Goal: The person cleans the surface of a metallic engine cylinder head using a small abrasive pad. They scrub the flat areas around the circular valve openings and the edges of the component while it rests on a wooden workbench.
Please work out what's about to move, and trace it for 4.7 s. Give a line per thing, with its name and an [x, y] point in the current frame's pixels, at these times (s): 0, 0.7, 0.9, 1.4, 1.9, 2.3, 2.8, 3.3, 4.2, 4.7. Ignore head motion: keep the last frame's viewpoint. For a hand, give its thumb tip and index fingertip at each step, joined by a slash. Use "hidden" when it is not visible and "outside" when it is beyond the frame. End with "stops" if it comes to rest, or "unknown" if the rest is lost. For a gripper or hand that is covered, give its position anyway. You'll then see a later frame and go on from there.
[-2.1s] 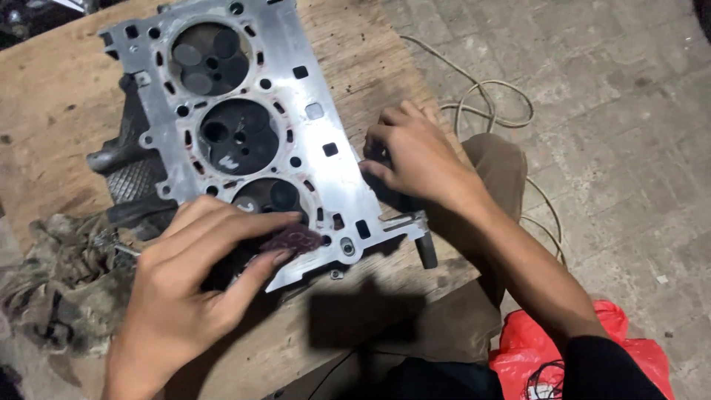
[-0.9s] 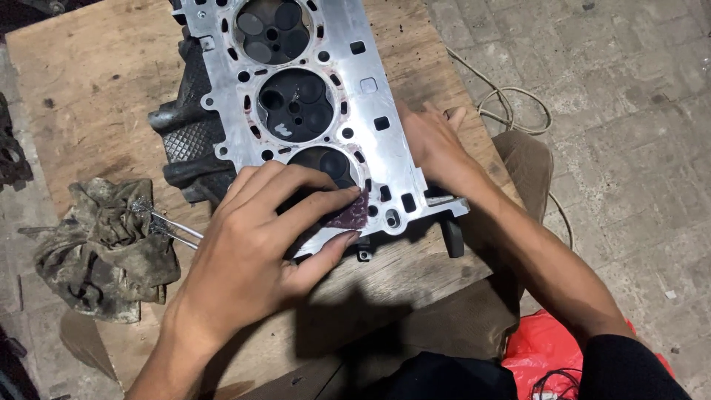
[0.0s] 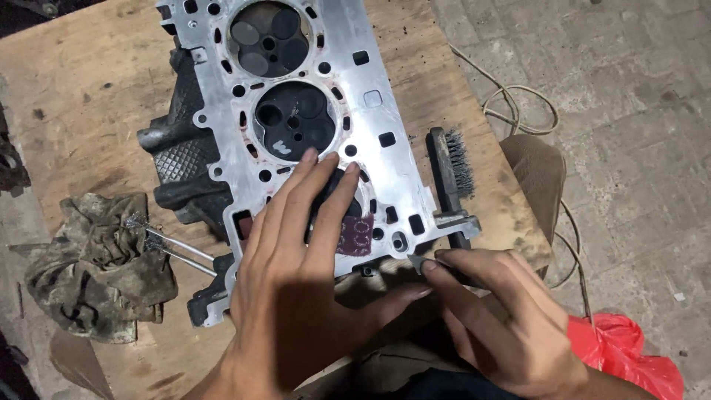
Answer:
flat metal scraper blade: [444, 270] [438, 272] [441, 267] [438, 269] [445, 261] [444, 260] [447, 261] [442, 260] [438, 250] [427, 264]
left hand: [423, 282]/[352, 169] [413, 271]/[354, 170] [412, 261]/[355, 172] [411, 266]/[356, 176] [415, 254]/[358, 173] [415, 255]/[359, 175] [414, 258]/[359, 175] [410, 258]/[360, 176] [406, 249]/[360, 177] [387, 273]/[354, 186]
right hand: [441, 292]/[431, 267] [427, 291]/[423, 269] [439, 287]/[431, 264] [438, 287]/[428, 266] [444, 284]/[429, 256] [439, 283]/[428, 256] [446, 282]/[430, 260] [441, 280]/[423, 258] [434, 262]/[418, 247] [422, 283]/[406, 264]

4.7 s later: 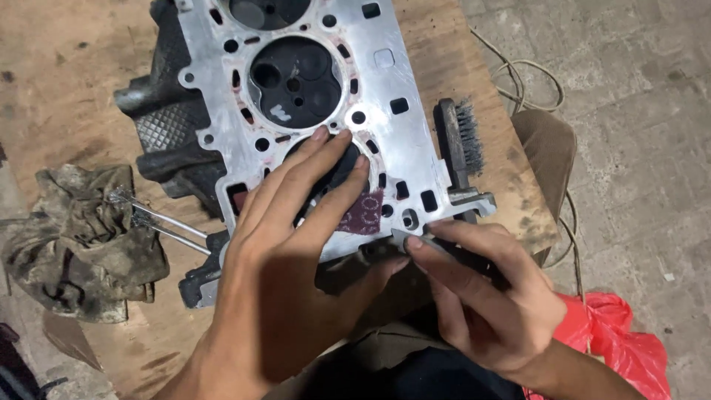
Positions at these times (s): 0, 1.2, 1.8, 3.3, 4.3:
flat metal scraper blade: [442, 246] [437, 247] [436, 235] [435, 239] [425, 239]
left hand: [399, 254]/[365, 159] [394, 249]/[359, 162] [396, 233]/[357, 164] [346, 268]/[316, 202] [374, 254]/[354, 191]
right hand: [437, 266]/[419, 245] [432, 272]/[413, 249] [434, 256]/[415, 235] [433, 258]/[414, 238] [419, 254]/[402, 234]

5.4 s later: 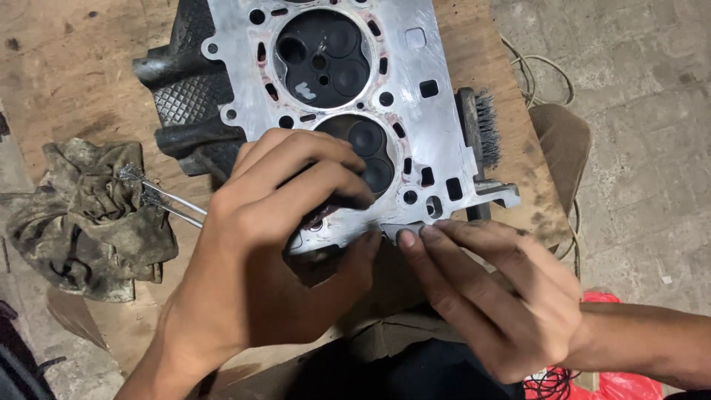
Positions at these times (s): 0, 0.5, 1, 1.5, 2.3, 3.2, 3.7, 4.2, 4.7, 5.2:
maroon abrasive pad: [324, 211] hidden hidden hidden [311, 187] stops
flat metal scraper blade: [431, 229] [432, 217] [428, 220] [429, 222] [439, 208] [456, 195] [462, 191] [461, 193] [469, 182] [447, 171]
left hand: [371, 227]/[369, 203] [402, 246]/[370, 186] [392, 247]/[373, 185] [399, 257]/[375, 185] [391, 248]/[376, 185] [390, 255]/[380, 186] [392, 245]/[385, 184] [389, 251]/[384, 187] [393, 247]/[385, 183] [392, 245]/[380, 182]
right hand: [417, 252]/[411, 241] [424, 249]/[401, 227] [418, 253]/[401, 230] [416, 256]/[400, 237] [420, 246]/[409, 217] [442, 243]/[423, 205] [462, 237]/[430, 199] [457, 237]/[426, 204] [442, 223]/[441, 195] [420, 213]/[422, 183]

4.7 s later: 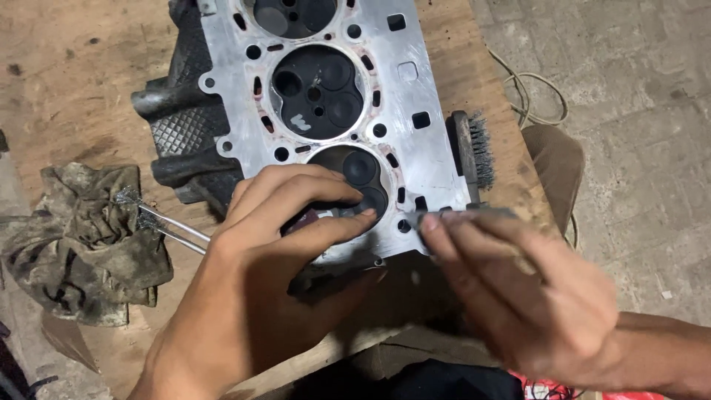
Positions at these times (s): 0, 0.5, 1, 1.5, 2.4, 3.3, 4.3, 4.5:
flat metal scraper blade: [459, 214] [437, 205] [447, 190] [447, 179] [450, 164] [438, 130] [407, 118] [400, 114]
left hand: [385, 278]/[376, 217] [384, 277]/[370, 216] [392, 279]/[367, 214] [396, 276]/[368, 213] [391, 283]/[371, 215] [388, 274]/[370, 215] [375, 267]/[364, 222] [374, 274]/[365, 220]
right hand: [433, 254]/[431, 227] [411, 245]/[412, 217] [415, 228]/[418, 211] [413, 215]/[419, 209] [415, 197]/[422, 200] [407, 165]/[414, 159] [389, 143]/[383, 134] [386, 144]/[373, 131]

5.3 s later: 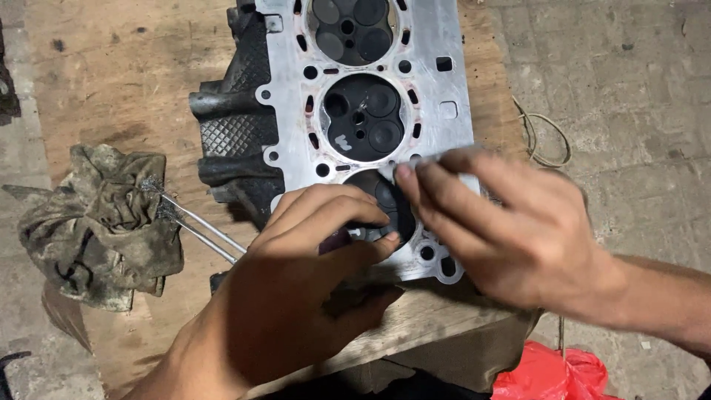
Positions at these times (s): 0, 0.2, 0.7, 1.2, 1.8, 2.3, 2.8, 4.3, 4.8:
maroon abrasive pad: [336, 240] [336, 239] hidden hidden [305, 224] stops
flat metal scraper blade: [430, 160] [438, 150] [464, 213] [419, 279] [462, 238] [408, 267] [372, 278] [380, 282] [386, 273]
left hand: [397, 293]/[393, 250] [394, 289]/[394, 249] [367, 301]/[365, 241] [327, 253]/[338, 243] [386, 311]/[310, 238] [370, 322]/[253, 252] [329, 331]/[243, 268] [307, 314]/[260, 262] [310, 320]/[267, 259]
right hand: [418, 182]/[404, 173] [418, 181]/[407, 167] [435, 231]/[438, 222] [386, 311]/[388, 313] [426, 268]/[431, 269] [388, 299]/[379, 289] [354, 327]/[343, 303] [372, 343]/[357, 313] [358, 326]/[360, 307]

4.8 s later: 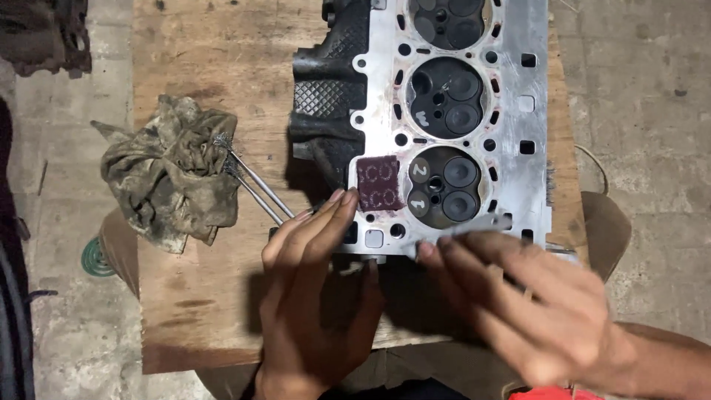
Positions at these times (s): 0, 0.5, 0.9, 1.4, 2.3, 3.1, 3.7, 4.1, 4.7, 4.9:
maroon abrasive pad: [379, 183] [383, 176] [356, 166] [324, 174] hidden hidden hidden hidden hidden hidden
flat metal scraper blade: [459, 230] [432, 226] [429, 215] [422, 216] [439, 204] [435, 199] [425, 199] [437, 204] [434, 190] [429, 180]
left hand: [372, 269]/[346, 203] [376, 193]/[370, 181] [323, 176]/[322, 172] [309, 202]/[293, 201] [390, 246]/[334, 184] [377, 255]/[334, 178] [299, 338]/[295, 308] [371, 300]/[369, 277] [405, 230]/[342, 156] [401, 219]/[344, 149]
right hand: [424, 277]/[430, 257] [393, 263]/[408, 258] [389, 249]/[394, 243] [397, 245]/[390, 241] [404, 244]/[405, 225] [405, 227]/[413, 220] [429, 255]/[403, 210] [428, 245]/[411, 221] [413, 226]/[406, 201] [408, 227]/[405, 193]

